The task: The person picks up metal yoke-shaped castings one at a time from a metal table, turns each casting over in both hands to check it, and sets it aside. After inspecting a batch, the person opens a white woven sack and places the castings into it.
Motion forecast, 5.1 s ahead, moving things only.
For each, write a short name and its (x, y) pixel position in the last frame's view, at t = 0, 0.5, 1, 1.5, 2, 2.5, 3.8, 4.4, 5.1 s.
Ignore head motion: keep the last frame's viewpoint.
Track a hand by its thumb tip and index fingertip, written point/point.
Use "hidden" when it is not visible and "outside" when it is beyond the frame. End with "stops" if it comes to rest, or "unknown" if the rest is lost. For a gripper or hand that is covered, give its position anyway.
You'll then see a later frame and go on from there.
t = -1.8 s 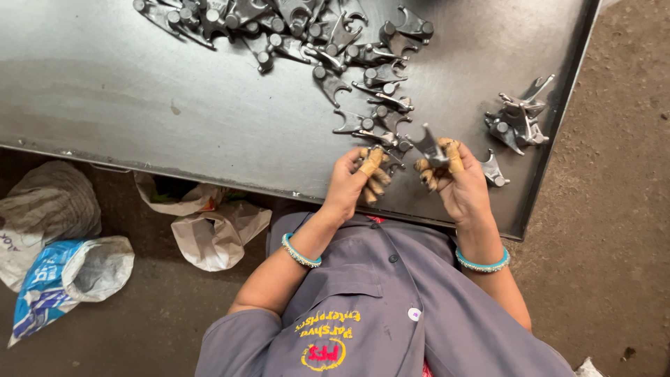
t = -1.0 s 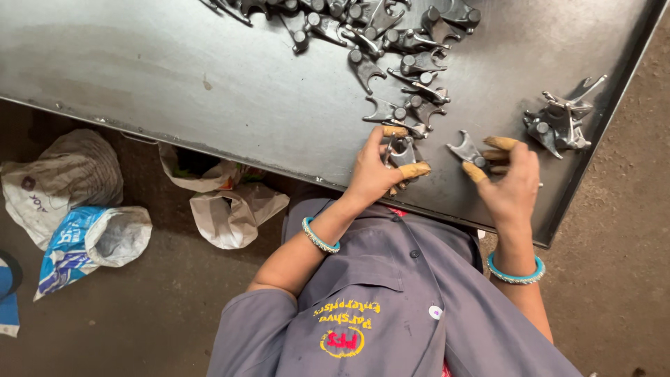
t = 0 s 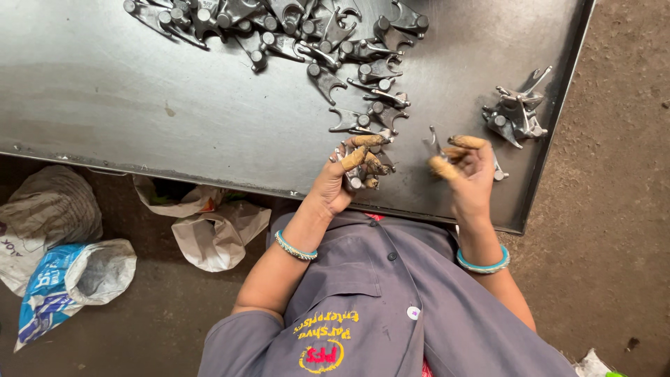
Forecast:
metal yoke casting: (356, 171) (355, 173) (334, 174) (329, 161) (339, 152) (352, 169) (344, 166) hidden hidden
metal yoke casting: (438, 150) (419, 155) (349, 167) (346, 158) (356, 150) (367, 163) (356, 164) hidden hidden
metal yoke casting: (375, 133) (375, 133) (379, 135) (415, 146) (429, 143) (416, 146) (363, 166) hidden hidden
metal yoke casting: hidden hidden (385, 156) (385, 156) (385, 156) (385, 156) (431, 150) (370, 161) (345, 152)
metal yoke casting: (350, 121) (350, 121) (350, 121) (350, 121) (350, 121) (350, 121) (350, 121) (350, 121) (382, 141)
left hand: (361, 150)/(371, 140) (366, 152)/(381, 145) (343, 153)/(354, 146) (360, 170)/(357, 149) (369, 162)/(368, 141) (373, 157)/(378, 145) (369, 161)/(368, 132) (354, 157)/(385, 140) (321, 140)/(353, 127)
right hand: (438, 160)/(455, 143) (437, 154)/(427, 151) (397, 152)/(384, 128) (430, 165)/(435, 132) (460, 145)/(440, 134) (444, 148)/(427, 140) (444, 147)/(434, 126) (388, 164)/(391, 151) (383, 150)/(395, 129)

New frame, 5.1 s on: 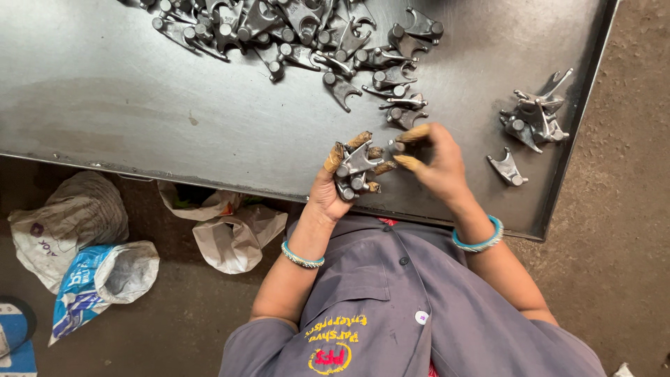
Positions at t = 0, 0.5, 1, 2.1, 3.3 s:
metal yoke casting: (358, 162) (372, 165) (372, 168) (373, 163) (386, 166)
metal yoke casting: (396, 151) (425, 153) (474, 131) (514, 85) (514, 85)
metal yoke casting: (405, 102) (405, 102) (405, 102) (421, 122) (435, 145)
left hand: (335, 150)/(367, 136) (351, 153)/(382, 141) (350, 154)/(385, 142) (359, 146)/(383, 123) (372, 151)/(399, 142)
right hand: (397, 159)/(408, 138) (444, 151)/(437, 130) (485, 133)/(489, 113) (437, 135)/(447, 111) (463, 141)/(447, 144)

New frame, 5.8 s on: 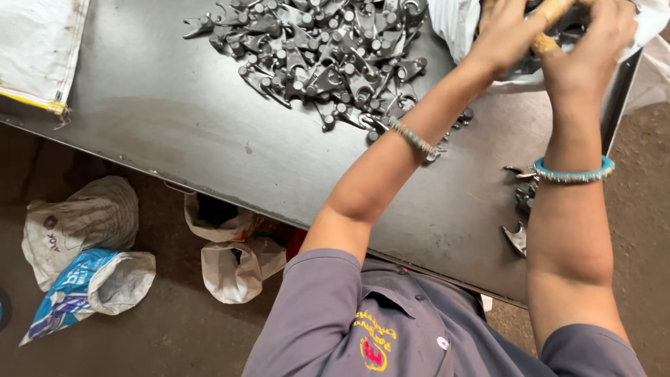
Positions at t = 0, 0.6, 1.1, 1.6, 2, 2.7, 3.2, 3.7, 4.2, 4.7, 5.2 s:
heap of metal castings: (319, 54) (319, 54) (319, 54) (329, 63) (333, 99) (339, 105) (328, 120) (332, 108) (370, 140) stops
left hand: (578, 9)/(573, 11) outside outside (408, 57)/(410, 43) (393, 135)/(395, 118) (367, 19)/outside (349, 86)/(344, 65) (427, 100)/(425, 66) (455, 155)/(456, 134) (347, 229)/(339, 203) (354, 202)/(356, 193)
right hand: (553, 46)/(577, 15) (421, 161)/(437, 99) (438, 144)/(433, 93) (429, 156)/(434, 108) (430, 187)/(434, 147) (431, 185)/(433, 144) (433, 188)/(435, 148) (438, 190)/(446, 155) (452, 238)/(463, 213) (445, 237)/(456, 216) (432, 241)/(445, 233)

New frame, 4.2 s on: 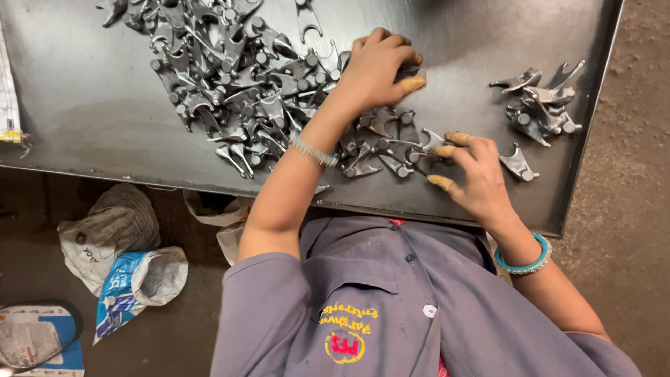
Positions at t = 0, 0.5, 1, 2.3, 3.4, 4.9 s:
metal yoke casting: (361, 164) (361, 164) (361, 164) (370, 180) (388, 189) (392, 188)
metal yoke casting: (421, 159) (423, 162) (422, 172) (428, 185) (447, 165) (414, 180)
metal yoke casting: (437, 142) (436, 144) (446, 152) stops
left hand: (420, 84)/(417, 59) (321, 194)/(304, 169) (325, 163)/(323, 153) (387, 193)/(362, 162) (410, 184)/(405, 168) (388, 176)/(406, 164)
right hand: (434, 178)/(440, 149) (426, 179)/(432, 154) (414, 186)/(427, 175) (429, 198)/(440, 175) (449, 181)/(467, 163) (438, 184)/(442, 174)

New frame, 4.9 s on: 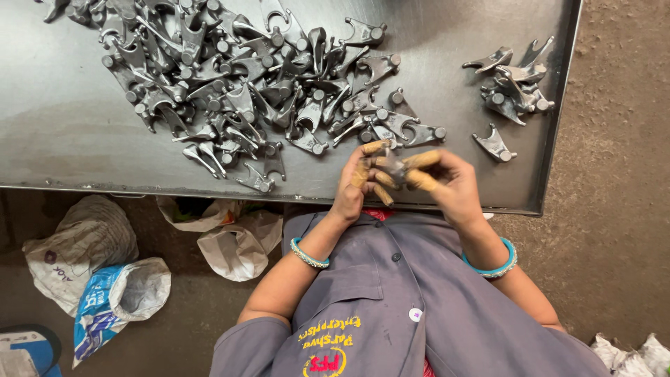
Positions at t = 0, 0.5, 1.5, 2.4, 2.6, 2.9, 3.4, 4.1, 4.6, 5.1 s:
metal yoke casting: (392, 167) (369, 174) (372, 177) hidden hidden hidden hidden hidden hidden hidden
metal yoke casting: (424, 134) (428, 145) (436, 153) (339, 171) (351, 173) (364, 172) (376, 183) (357, 178) hidden hidden
metal yoke casting: (398, 123) (398, 123) (398, 123) (402, 158) (415, 157) (434, 152) (383, 175) (360, 171) (364, 169) (367, 174)
metal yoke casting: hidden hidden hidden (393, 119) (393, 119) (393, 119) (393, 119) (424, 158) (438, 156) (390, 167)
left hand: (365, 164)/(383, 151) (360, 163)/(380, 166) (361, 157)/(390, 160) (349, 167)/(353, 147) (361, 169)/(366, 147) (375, 164)/(384, 150) (360, 154)/(391, 159) (338, 162)/(370, 157) (351, 168)/(374, 152) (353, 174)/(385, 149)
right hand: (417, 169)/(420, 158) (423, 156)/(442, 133) (449, 142)/(440, 131) (402, 171)/(417, 162) (417, 167)/(429, 158) (457, 144)/(445, 148) (405, 146)/(404, 132) (419, 171)/(421, 144) (451, 155)/(450, 129) (408, 164)/(403, 145)

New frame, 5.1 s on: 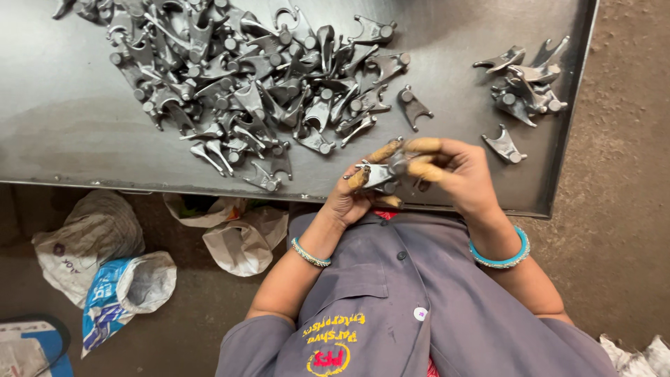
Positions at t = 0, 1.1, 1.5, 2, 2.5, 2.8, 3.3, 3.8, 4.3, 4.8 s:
metal yoke casting: (399, 168) (371, 176) (365, 182) hidden hidden hidden hidden hidden hidden hidden
metal yoke casting: hidden (428, 151) (377, 165) (361, 178) (356, 173) (354, 173) (350, 168) hidden hidden hidden
metal yoke casting: (414, 107) (414, 107) (414, 107) (410, 100) (432, 121) (414, 133) (395, 147) (365, 176) stops
metal yoke casting: (390, 66) (390, 66) (390, 66) (390, 66) (390, 66) (390, 66) (390, 66) (390, 66) (394, 71) (428, 107)
left hand: (362, 175)/(393, 149) (341, 169)/(377, 158) (346, 168)/(383, 146) (348, 168)/(388, 150) (349, 168)/(387, 148) (347, 169)/(384, 145) stops
right hand: (417, 165)/(412, 146) (443, 147)/(442, 129) (402, 162)/(399, 147) (397, 112)/(411, 90) (449, 111)/(441, 97) (429, 123)/(415, 108) (412, 135)/(399, 123) (395, 142)/(402, 128) (394, 89)/(411, 59) (434, 116)/(449, 97)

